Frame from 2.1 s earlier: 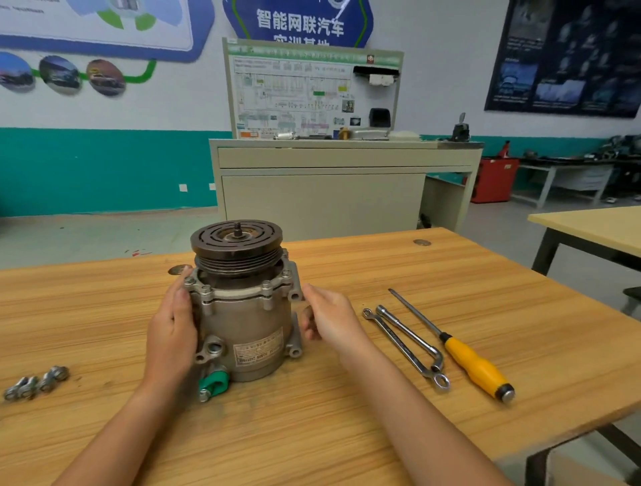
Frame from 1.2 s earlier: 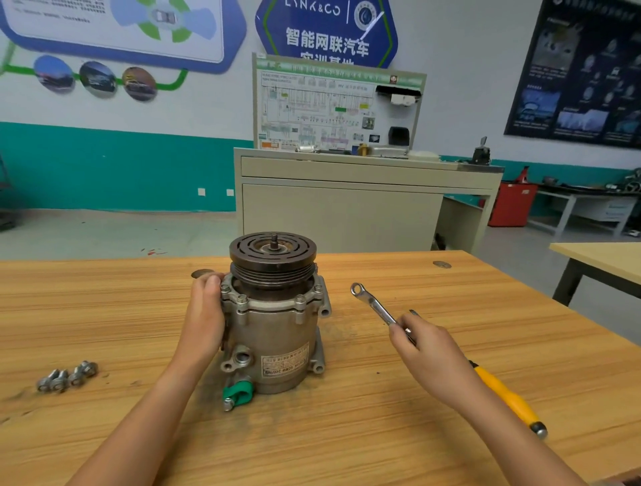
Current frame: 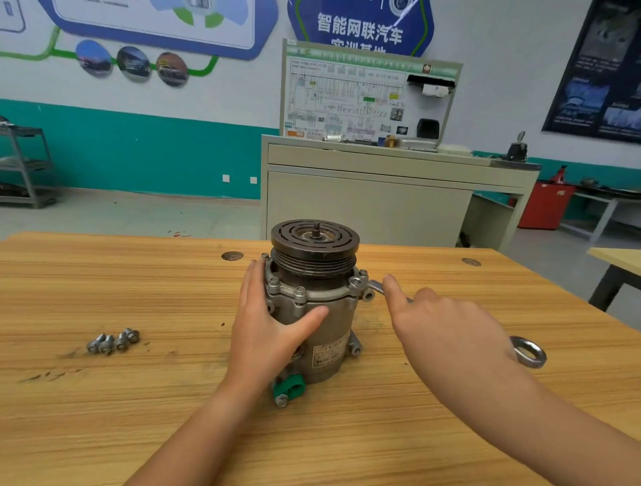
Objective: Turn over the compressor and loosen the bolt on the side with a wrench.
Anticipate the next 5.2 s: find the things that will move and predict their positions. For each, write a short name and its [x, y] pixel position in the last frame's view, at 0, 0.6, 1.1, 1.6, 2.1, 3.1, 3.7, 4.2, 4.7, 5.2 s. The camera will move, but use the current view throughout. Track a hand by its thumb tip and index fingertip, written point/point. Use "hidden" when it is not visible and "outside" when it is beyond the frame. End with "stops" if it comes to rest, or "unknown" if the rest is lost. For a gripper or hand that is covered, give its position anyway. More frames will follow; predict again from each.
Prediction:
silver offset ring wrench: [383, 290] [376, 288] [414, 238] [371, 289] [373, 287] [372, 287] [415, 222] [385, 294] [381, 282] [425, 229]
left hand: [330, 310]/[265, 249] [312, 301]/[266, 247] [313, 308]/[263, 246] [312, 305]/[262, 247] [312, 305]/[264, 247] stops
right hand: [422, 310]/[378, 252] [397, 293]/[369, 253] [422, 262]/[414, 230] [418, 306]/[367, 249] [429, 297]/[370, 253] [412, 296]/[360, 250] [411, 240]/[403, 221] [409, 298]/[375, 262] [404, 279]/[372, 254] [413, 243]/[405, 218]

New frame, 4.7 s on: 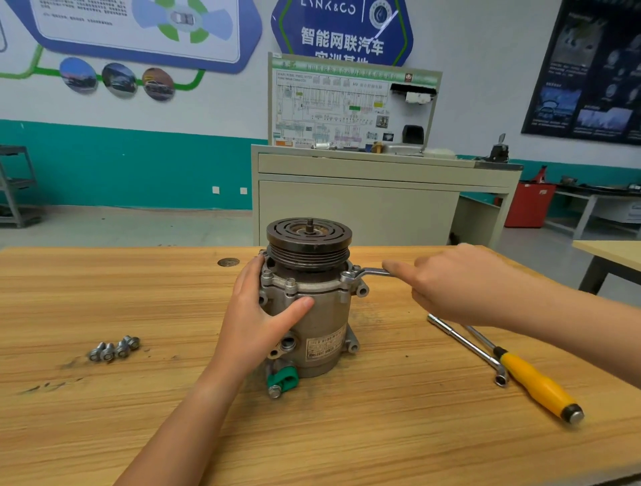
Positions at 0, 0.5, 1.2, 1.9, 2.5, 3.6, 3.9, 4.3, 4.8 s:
silver offset ring wrench: [381, 272] [419, 219] [374, 279] [361, 254] [382, 279] [413, 217] [396, 291] [380, 280] [383, 272]
right hand: [401, 270]/[369, 248] [408, 236]/[399, 212] [421, 294]/[371, 248] [380, 251]/[361, 242] [409, 285]/[372, 251] [404, 235]/[399, 207] [403, 295]/[378, 262] [412, 294]/[376, 251] [401, 270]/[371, 250]

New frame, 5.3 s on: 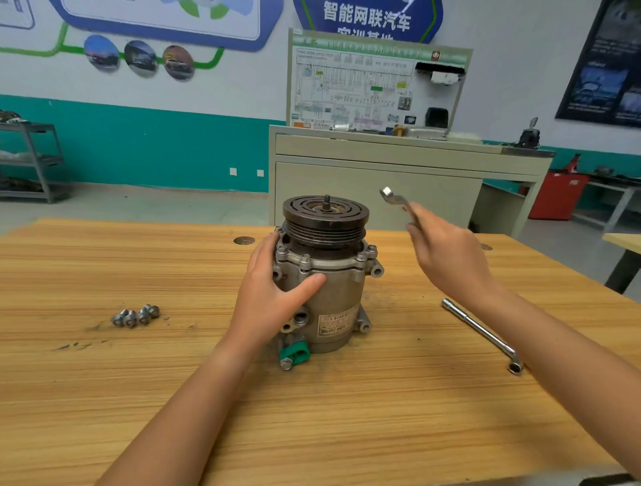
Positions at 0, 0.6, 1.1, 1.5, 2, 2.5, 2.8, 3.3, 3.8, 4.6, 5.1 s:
silver offset ring wrench: [411, 211] [381, 256] [391, 239] [427, 214] [384, 253] [376, 234] [431, 228] [408, 255] [382, 254] [390, 240] [425, 233]
right hand: [410, 227]/[404, 208] [423, 281]/[388, 226] [425, 242]/[398, 228] [419, 233]/[405, 199] [424, 264]/[393, 240] [395, 229]/[384, 229] [422, 245]/[415, 212] [422, 261]/[400, 227] [417, 270]/[388, 223] [411, 230]/[388, 221] [422, 251]/[413, 217]

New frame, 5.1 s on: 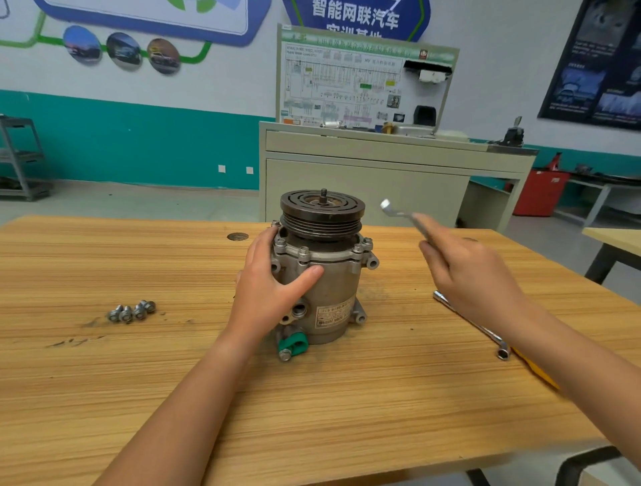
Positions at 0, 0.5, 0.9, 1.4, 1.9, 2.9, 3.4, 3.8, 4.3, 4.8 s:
silver offset ring wrench: [419, 225] [375, 245] [374, 226] [404, 250] [380, 242] [395, 246] [382, 244] [367, 227] [400, 253] [370, 245]
right hand: [417, 244]/[407, 211] [411, 259]/[384, 231] [400, 218]/[376, 213] [413, 253]/[395, 237] [405, 250]/[393, 248] [431, 255]/[390, 214] [415, 247]/[381, 227] [388, 221]/[364, 210] [421, 252]/[388, 228] [408, 264]/[377, 213]

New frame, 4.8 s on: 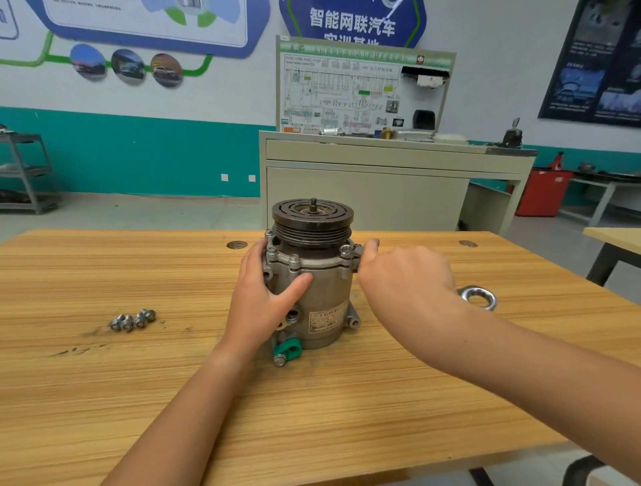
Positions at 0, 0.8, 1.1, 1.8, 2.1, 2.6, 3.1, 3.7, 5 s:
silver offset ring wrench: [359, 252] [360, 237] [402, 212] [381, 253] [368, 249] [370, 248] [369, 249] [357, 236] [362, 237]
right hand: [395, 269]/[365, 220] [377, 229]/[361, 223] [396, 230]/[392, 215] [405, 254]/[377, 228] [408, 260]/[381, 243] [411, 252]/[389, 247] [407, 256]/[376, 227] [369, 232]/[356, 227] [391, 242]/[378, 239]

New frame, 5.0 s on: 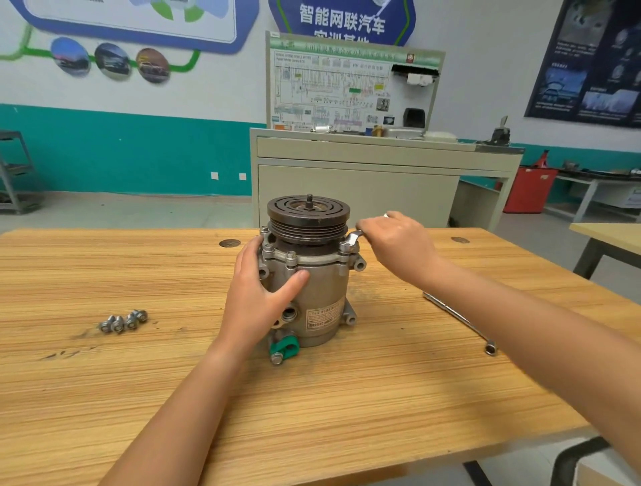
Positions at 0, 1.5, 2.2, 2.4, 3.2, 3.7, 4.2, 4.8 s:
silver offset ring wrench: [358, 233] [356, 231] [389, 255] [388, 253] [377, 232] [409, 217] [369, 250] [369, 248]
left hand: [305, 269]/[262, 229] [304, 272]/[261, 229] [288, 272]/[252, 236] [289, 273]/[256, 237] [288, 272]/[254, 235] [287, 271]/[254, 236] [279, 269]/[254, 237] [266, 262]/[254, 237]
right hand: [386, 238]/[374, 235] [379, 224]/[365, 222] [399, 259]/[377, 233] [396, 255]/[377, 232] [404, 226]/[389, 221] [414, 235]/[404, 213] [406, 265]/[371, 223] [405, 256]/[383, 237]

